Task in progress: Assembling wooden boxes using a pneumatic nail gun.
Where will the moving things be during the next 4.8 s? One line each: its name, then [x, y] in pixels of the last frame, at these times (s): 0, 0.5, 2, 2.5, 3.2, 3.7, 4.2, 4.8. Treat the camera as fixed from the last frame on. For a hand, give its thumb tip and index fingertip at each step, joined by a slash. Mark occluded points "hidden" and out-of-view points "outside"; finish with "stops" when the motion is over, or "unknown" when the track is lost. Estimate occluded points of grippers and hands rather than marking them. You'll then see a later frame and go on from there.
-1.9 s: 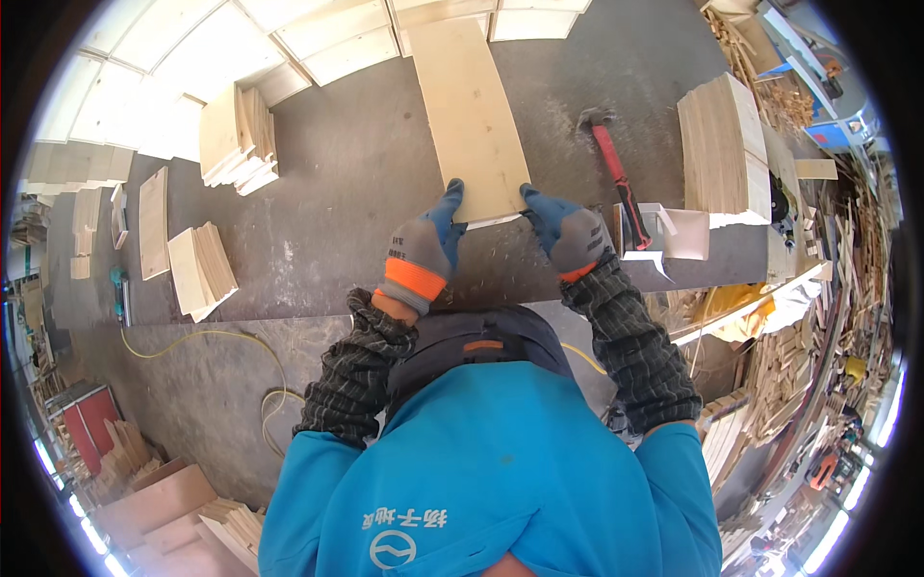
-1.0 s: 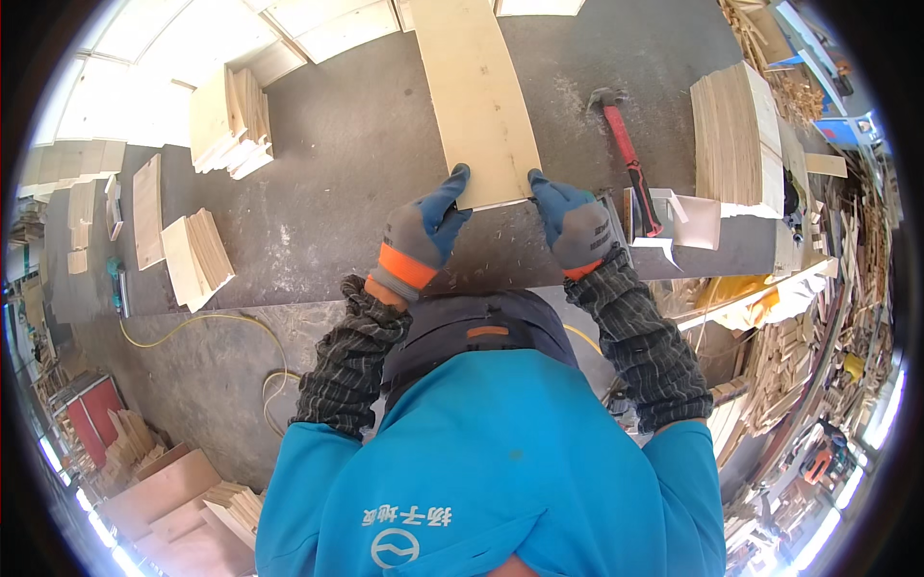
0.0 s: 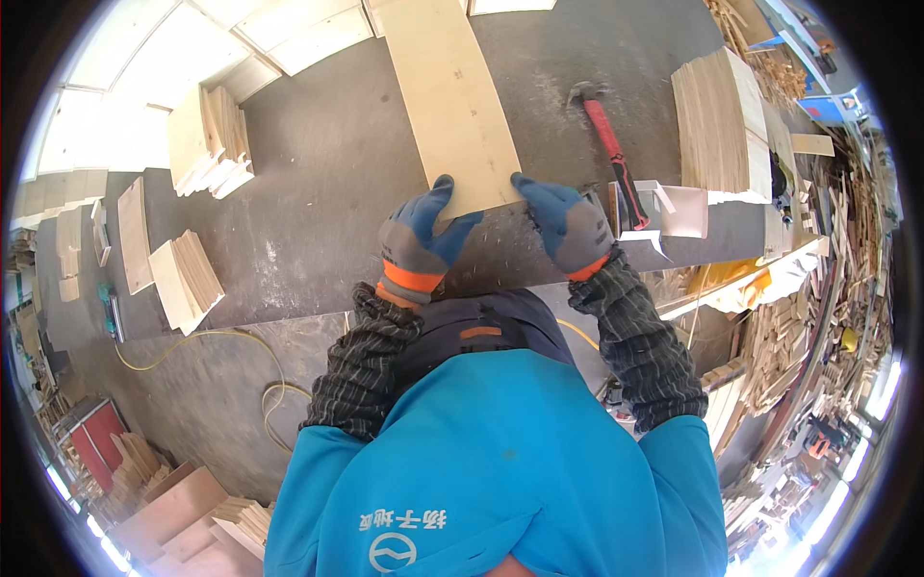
teal pneumatic nail gun: [598, 209] [574, 221] [578, 230] [564, 239] [512, 244] [513, 241] [538, 239] [565, 236]
right hand: [543, 214]/[526, 181] [556, 242]/[596, 207] [571, 259]/[568, 256] [557, 281]/[557, 276] [500, 281]/[511, 282] [499, 278]/[505, 273] [528, 273]/[530, 262] [558, 268]/[553, 253]

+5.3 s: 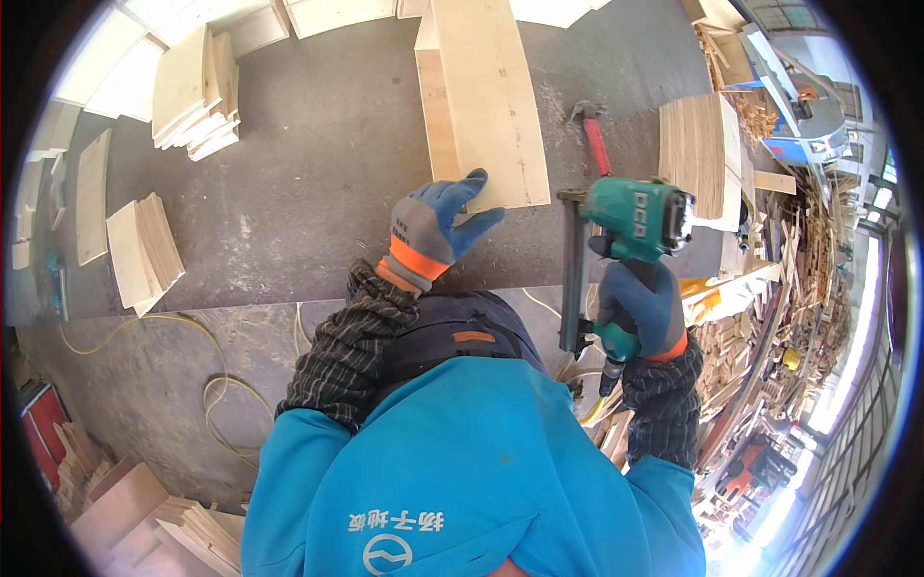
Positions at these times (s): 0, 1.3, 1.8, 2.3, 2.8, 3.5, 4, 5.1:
open plywood box frame: [484, 101] [432, 104] [450, 118] [450, 107] [451, 108] [452, 119] stops
teal pneumatic nail gun: [624, 245] [574, 246] [574, 246] [574, 246] [574, 246] [574, 246] [574, 246] [588, 254]
left hand: [495, 215]/[479, 189] [478, 164]/[475, 156] [452, 150]/[453, 130] [430, 225]/[403, 170] [428, 228]/[425, 184] [425, 233]/[423, 188] [462, 235]/[460, 190] [461, 228]/[465, 212]
right hand: [616, 266]/[601, 260] [517, 151]/[548, 130] [500, 245]/[513, 218] [510, 231]/[520, 189] [503, 229]/[502, 196] [509, 243]/[497, 203] [510, 243]/[498, 203] [576, 269]/[582, 252]

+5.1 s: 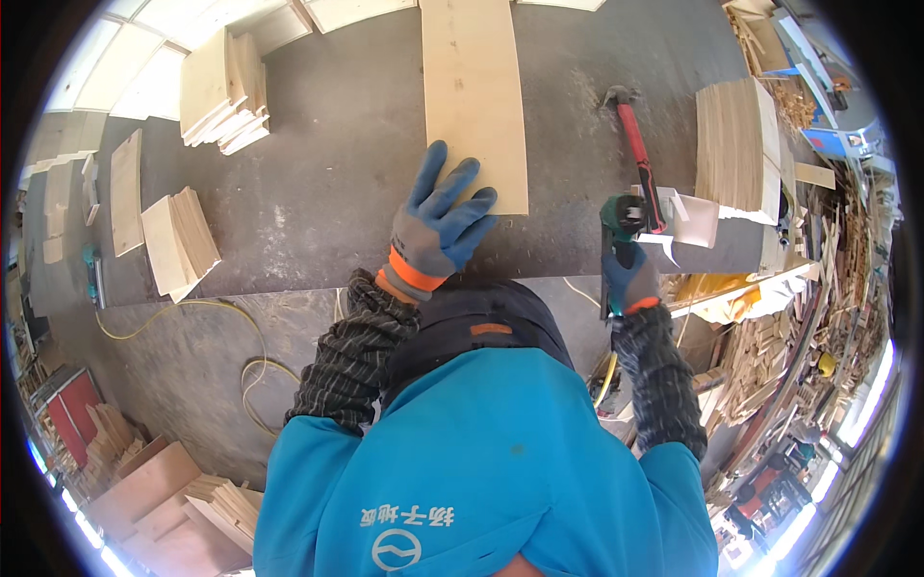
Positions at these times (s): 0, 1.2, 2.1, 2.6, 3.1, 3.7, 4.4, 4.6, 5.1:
open plywood box frame: [475, 104] [467, 106] [473, 85] [477, 90] [474, 96] [468, 92] stops
teal pneumatic nail gun: [622, 242] [585, 255] [655, 272] [646, 274] [579, 239] [557, 230] [580, 227] [577, 228] [603, 223]
left hand: [487, 216]/[490, 200] [495, 219]/[494, 201] [526, 197]/[523, 179] [490, 193]/[491, 147] [491, 198]/[494, 154] [494, 201]/[495, 155] stops
right hand: [609, 258]/[617, 241] [580, 297]/[568, 266] [641, 309]/[632, 288] [639, 305]/[628, 300] [572, 284]/[570, 270] [553, 275]/[552, 261] [581, 267]/[568, 243] [579, 265]/[566, 239] [605, 257]/[592, 243]

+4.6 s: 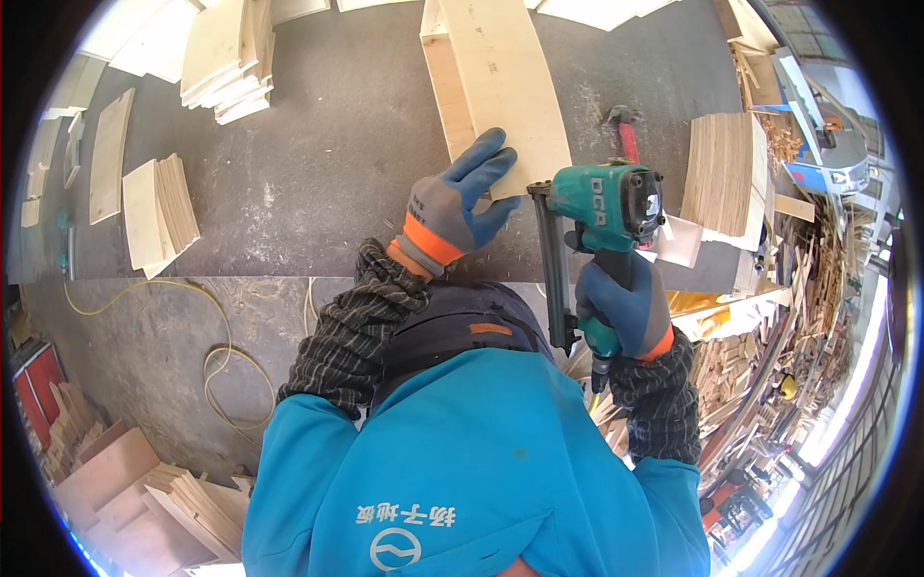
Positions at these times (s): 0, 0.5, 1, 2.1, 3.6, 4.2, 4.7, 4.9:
open plywood box frame: [495, 87] [496, 85] [494, 86] [421, 131] stops
teal pneumatic nail gun: [596, 237] [618, 234] [629, 241] [593, 243] [591, 218] stops
wide plywood panel: [110, 156] [110, 156] [110, 156] [110, 156] [108, 160] [75, 195] [57, 207] [184, 139]
left hand: [511, 199]/[511, 157] [510, 200]/[510, 158] [506, 199]/[508, 158] [367, 213]/[337, 203] [135, 185]/[131, 210] [100, 228]/[107, 242] [118, 347]/[134, 332] [208, 334]/[227, 290]
right hand: [592, 272]/[576, 246] [615, 267]/[598, 253] [621, 275]/[605, 254] [578, 252]/[604, 222] [519, 212]/[527, 191] [531, 175]/[534, 155] [556, 197]/[555, 207] [502, 203]/[503, 208]

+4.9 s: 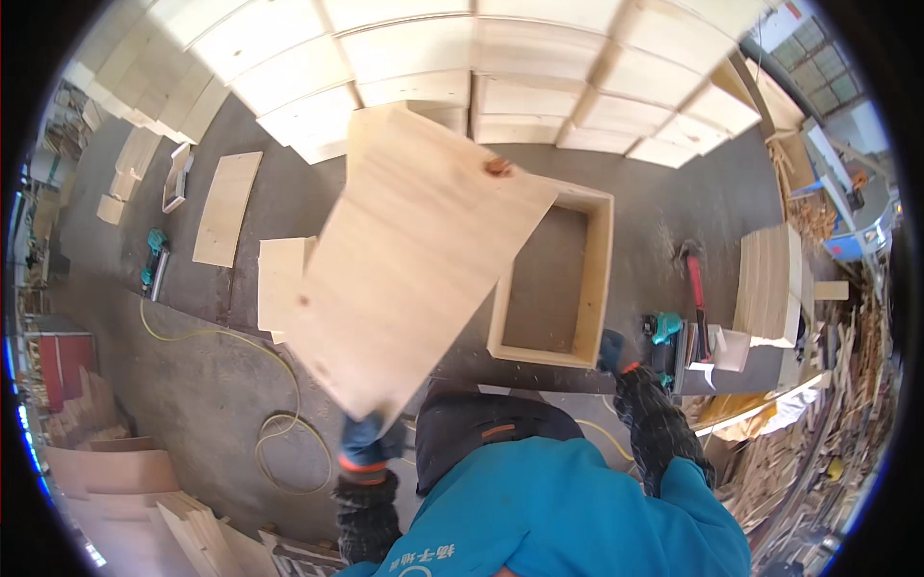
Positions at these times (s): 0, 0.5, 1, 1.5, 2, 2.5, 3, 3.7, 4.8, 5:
open plywood box frame: [554, 274] [554, 274] [554, 274] [553, 278] [551, 282] [570, 257] [576, 250] hidden hidden hidden
teal pneumatic nail gun: [666, 340] [666, 340] [666, 340] [666, 340] [666, 340] [666, 340] [666, 340] [666, 340] [681, 340] [688, 357]
wide plywood panel: [411, 260] [708, 315] [623, 280] [574, 278] [570, 276] [587, 253] [594, 246] [589, 241] [602, 247] [602, 246]
left hand: [371, 417]/[384, 382] [559, 419]/[587, 421] [488, 397]/[526, 400] [502, 353]/[493, 329] [513, 356]/[490, 322] [533, 330]/[523, 295] [540, 321]/[535, 290] [575, 336]/[583, 285] [592, 326]/[603, 304] [593, 325]/[606, 305]
right hand: [599, 334]/[597, 336] [622, 332]/[604, 314] [631, 325]/[618, 320] [588, 312]/[589, 315] [573, 367]/[597, 332] [605, 331]/[615, 307] [620, 325]/[629, 299] [624, 327]/[629, 298] [669, 359]/[676, 345] [679, 380]/[671, 367]

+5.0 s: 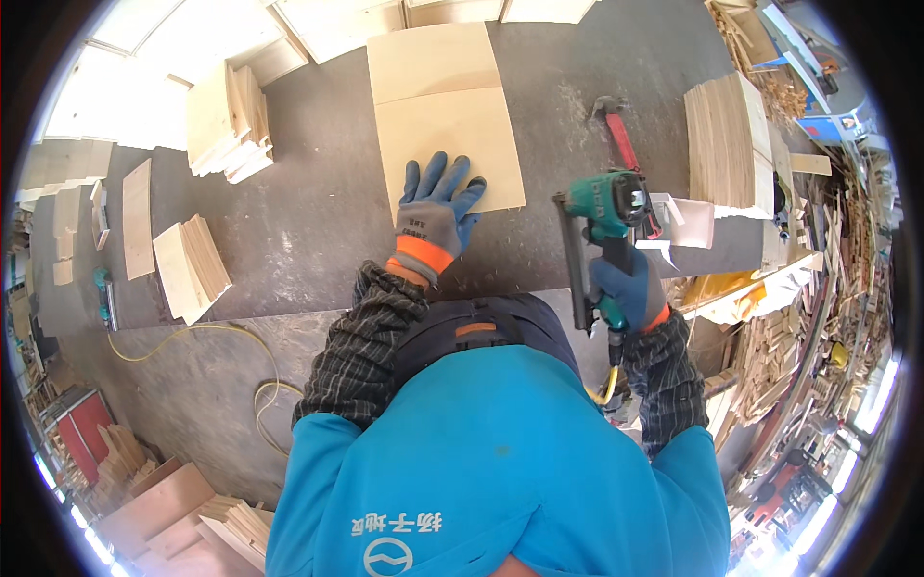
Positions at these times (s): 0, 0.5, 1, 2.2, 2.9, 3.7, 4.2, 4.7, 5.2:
open plywood box frame: hidden hidden hidden [425, 140] [409, 141] [403, 140] [410, 138] [417, 137] [423, 137]
teal pneumatic nail gun: [602, 231] [568, 230] [568, 227] [499, 247] [427, 243] [449, 242] [465, 243] [492, 241] [523, 239]
right hand: [598, 264]/[589, 248] [565, 264]/[559, 248] [569, 259]/[562, 239] [515, 287]/[512, 261] [450, 279]/[453, 262] [472, 277]/[471, 251] [482, 278]/[482, 255] [505, 274]/[504, 249] [531, 268]/[529, 248]

